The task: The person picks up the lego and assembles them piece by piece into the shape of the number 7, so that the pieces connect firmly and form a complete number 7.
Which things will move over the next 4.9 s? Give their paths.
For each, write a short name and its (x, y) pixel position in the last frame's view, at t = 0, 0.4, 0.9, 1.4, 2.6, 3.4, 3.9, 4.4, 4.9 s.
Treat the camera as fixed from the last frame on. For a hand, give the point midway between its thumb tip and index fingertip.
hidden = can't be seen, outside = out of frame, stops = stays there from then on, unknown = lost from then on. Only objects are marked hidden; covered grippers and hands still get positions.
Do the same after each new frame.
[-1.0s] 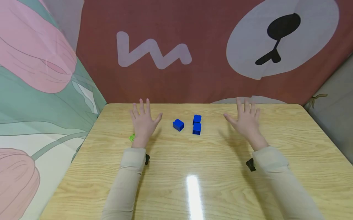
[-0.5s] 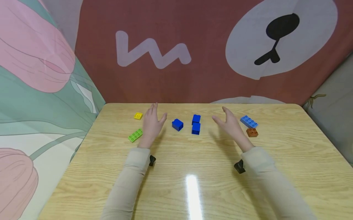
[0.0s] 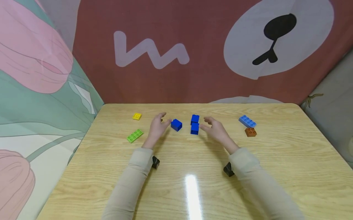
dark blue square brick: (176, 125) (176, 125) (177, 125) (176, 125) (176, 125) (179, 123) (181, 123) (184, 124) (187, 125)
dark blue square brick: (195, 129) (195, 129) (194, 129) (194, 129) (193, 131) (188, 132) stops
left hand: (170, 116) (173, 119) (175, 121) (177, 123) (177, 124) (179, 122) (182, 122) (185, 123) (188, 123)
right hand: (204, 121) (200, 124) (198, 125) (198, 127) (195, 131) (192, 132) (191, 131) (190, 122) (191, 123)

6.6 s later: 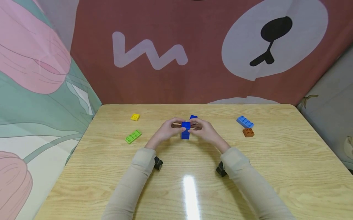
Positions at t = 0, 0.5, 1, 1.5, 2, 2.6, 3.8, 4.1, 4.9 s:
left hand: (187, 125) (187, 125) (187, 125) (184, 125) (184, 124) (184, 125) (187, 124) (188, 124) (189, 118)
right hand: (189, 126) (189, 126) (189, 125) (197, 117) (197, 118) (197, 120) (199, 122) (200, 118) (196, 113)

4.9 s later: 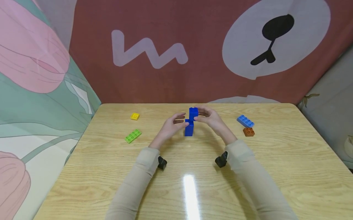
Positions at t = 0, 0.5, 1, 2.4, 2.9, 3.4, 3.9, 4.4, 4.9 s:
left hand: (189, 117) (188, 113) (189, 114) (190, 115) (190, 115) (180, 117) (158, 119) (141, 124) (134, 131)

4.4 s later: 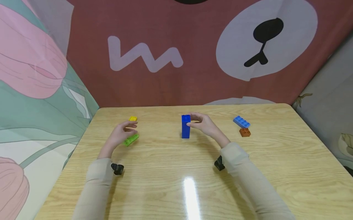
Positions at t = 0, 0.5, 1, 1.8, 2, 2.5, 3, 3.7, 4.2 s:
lime green lego plate: (131, 140) (131, 140) (132, 138) (140, 131) (145, 127) (160, 119) (173, 116) (180, 115) (181, 116)
left hand: (138, 127) (132, 133) (133, 139) (140, 133) (145, 129) (159, 122) (173, 118) (179, 116) (180, 117)

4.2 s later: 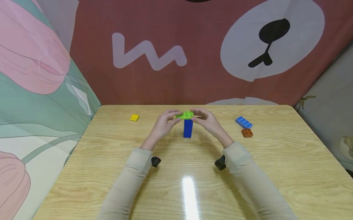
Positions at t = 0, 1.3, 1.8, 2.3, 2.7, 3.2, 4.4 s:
left hand: (183, 116) (185, 120) (187, 120) (186, 120) (186, 121) (186, 121) (135, 109)
right hand: (192, 114) (190, 120) stops

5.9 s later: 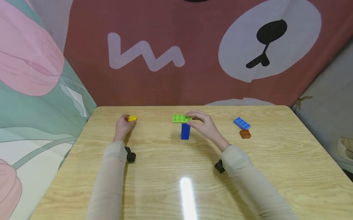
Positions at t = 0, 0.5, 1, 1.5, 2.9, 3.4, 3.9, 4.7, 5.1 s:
small yellow lego plate: (132, 119) (133, 118) (141, 115) (150, 114) (162, 117) (163, 118) (164, 120) (167, 120) (168, 121)
left hand: (133, 118) (133, 118) (141, 115) (152, 114) (162, 116) (166, 118) (167, 119) (170, 121) (171, 121)
right hand: (188, 119) (188, 118) (188, 118) (188, 118) (187, 118) (188, 118) (187, 118) (195, 114) (216, 108)

